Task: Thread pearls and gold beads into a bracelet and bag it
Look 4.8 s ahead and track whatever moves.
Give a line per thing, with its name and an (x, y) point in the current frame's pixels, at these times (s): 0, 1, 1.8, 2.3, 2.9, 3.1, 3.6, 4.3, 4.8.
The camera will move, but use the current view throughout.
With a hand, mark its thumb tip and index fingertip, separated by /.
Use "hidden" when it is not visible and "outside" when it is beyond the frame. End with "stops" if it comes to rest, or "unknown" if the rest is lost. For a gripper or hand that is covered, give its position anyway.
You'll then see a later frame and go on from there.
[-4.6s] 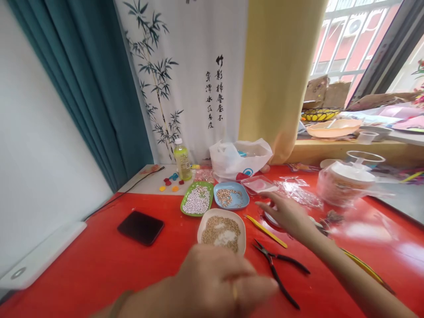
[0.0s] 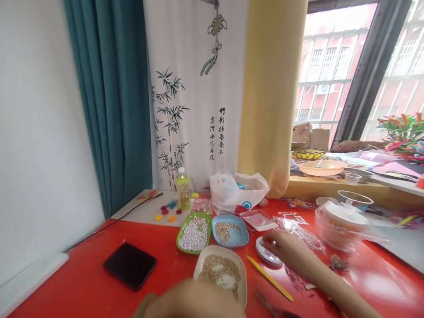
length of clear beading thread: hidden (257, 228) (241, 217) (236, 218) (239, 220) (238, 221) (235, 224) (234, 238) (232, 245)
small gold bead: hidden hidden hidden hidden hidden hidden (231, 275) (221, 228) (218, 225)
left hand: outside (243, 244)/(259, 253) (223, 276)/(223, 276) (229, 240)/(228, 242) (221, 258)/(224, 259) (229, 281)/(232, 277) (233, 276)/(233, 279) (220, 229)/(219, 228) (217, 226)/(216, 224)
right hand: (263, 235)/(261, 235) (262, 221)/(257, 221) (245, 219)/(244, 220) (238, 218)/(238, 221) (239, 219)/(241, 227) (239, 221)/(240, 226) (235, 224)/(236, 230) (239, 239)/(241, 246) (236, 244)/(239, 252)

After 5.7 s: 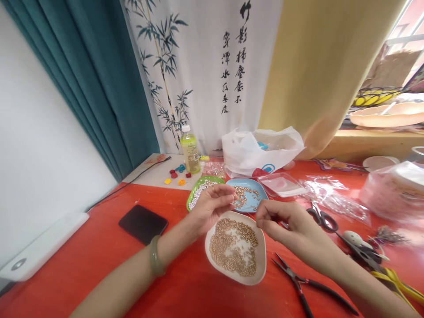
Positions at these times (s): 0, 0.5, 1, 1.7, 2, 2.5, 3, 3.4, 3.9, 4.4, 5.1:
length of clear beading thread: (256, 222) (243, 204) (251, 204) (258, 198) (261, 197) (263, 196) (265, 195) (265, 195) (264, 196) (266, 195) (270, 194)
small gold bead: (236, 195) (242, 202) (250, 204) hidden hidden hidden hidden hidden hidden hidden hidden
gold spacer bead: hidden hidden hidden hidden hidden hidden hidden hidden (241, 202) (263, 186) (268, 191)
left hand: (235, 199)/(232, 191) (242, 205)/(243, 195) (249, 204)/(249, 201) (233, 196)/(235, 197) (235, 200)/(236, 202) (238, 199)/(239, 201) (236, 200)/(237, 201) (235, 200)/(237, 200) (239, 200)/(238, 201) (262, 187)/(259, 184) (267, 188)/(265, 188)
right hand: (263, 222)/(264, 232) (244, 216)/(237, 208) (251, 208)/(248, 211) (259, 199)/(258, 203) (262, 198)/(262, 203) (264, 197)/(264, 201) (266, 197)/(265, 201) (266, 197)/(267, 202) (265, 198)/(264, 202) (266, 198)/(266, 202) (272, 196)/(274, 202)

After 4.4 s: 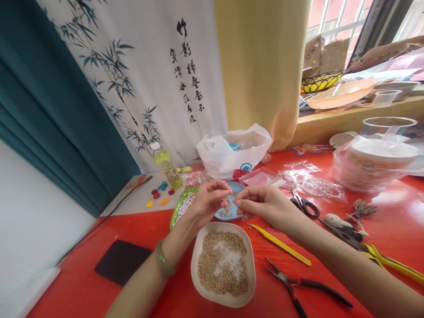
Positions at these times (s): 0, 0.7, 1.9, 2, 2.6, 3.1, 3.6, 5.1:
length of clear beading thread: (235, 201) (237, 200) (229, 201) (228, 201) (226, 205) (228, 207) (229, 209) (230, 199)
white pearl bead: hidden hidden hidden hidden hidden (210, 193) (223, 199) (225, 202)
left hand: (230, 192)/(228, 190) (233, 194)/(233, 194) (189, 200)/(193, 199) (189, 200)/(193, 200) (192, 201)/(195, 203) (211, 193)/(210, 194) (221, 197)/(219, 198) (228, 202)/(226, 203)
right hand: (235, 204)/(236, 208) (239, 202)/(241, 208) (227, 200)/(232, 209) (227, 201)/(232, 209) (224, 204)/(231, 212) (227, 206)/(231, 214) (230, 209)/(232, 217) (232, 199)/(232, 207)

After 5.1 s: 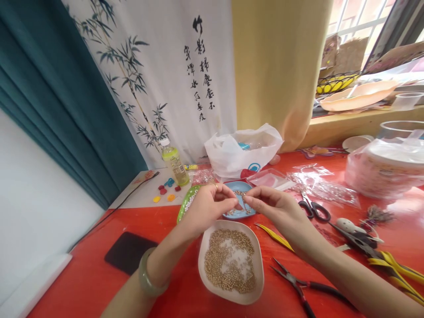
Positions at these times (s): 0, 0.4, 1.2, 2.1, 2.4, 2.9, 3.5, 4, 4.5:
length of clear beading thread: (242, 197) (246, 199) (248, 201) (242, 199) (243, 199) (242, 200) (244, 202) (245, 204) (249, 204)
white pearl bead: (237, 201) (247, 203) (248, 206) (242, 204) stops
left hand: (240, 200)/(237, 201) (251, 203)/(247, 204) (250, 207)/(249, 209) (242, 203)/(241, 206) (244, 204)/(243, 206) (243, 203)/(241, 205) (244, 205)/(240, 205) stops
right hand: (245, 197)/(245, 205) (249, 195)/(248, 202) (251, 199)/(239, 202) (253, 206)/(239, 195) (253, 210)/(240, 195) (255, 208)/(245, 201) (257, 208)/(251, 210) (256, 209)/(253, 214) (258, 208)/(261, 218)

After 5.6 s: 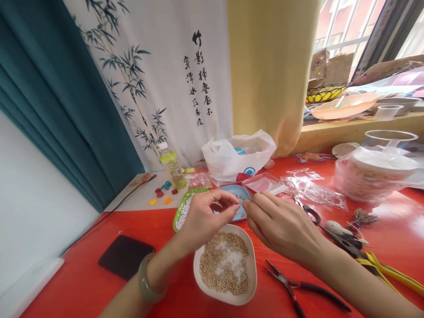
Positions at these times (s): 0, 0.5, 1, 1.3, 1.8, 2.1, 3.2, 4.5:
left hand: (239, 205)/(239, 204) (240, 208)/(242, 199) (238, 207)/(240, 205) (239, 209)/(241, 203) (233, 204)/(237, 205) (231, 206)/(234, 209) (237, 214)/(238, 219) (240, 208)/(239, 212)
right hand: (250, 208)/(252, 216) (250, 208)/(250, 214) (249, 210)/(251, 218) (249, 207)/(248, 213) (248, 203)/(239, 208) (244, 209)/(238, 205) (252, 213)/(243, 210) (250, 208)/(244, 207)

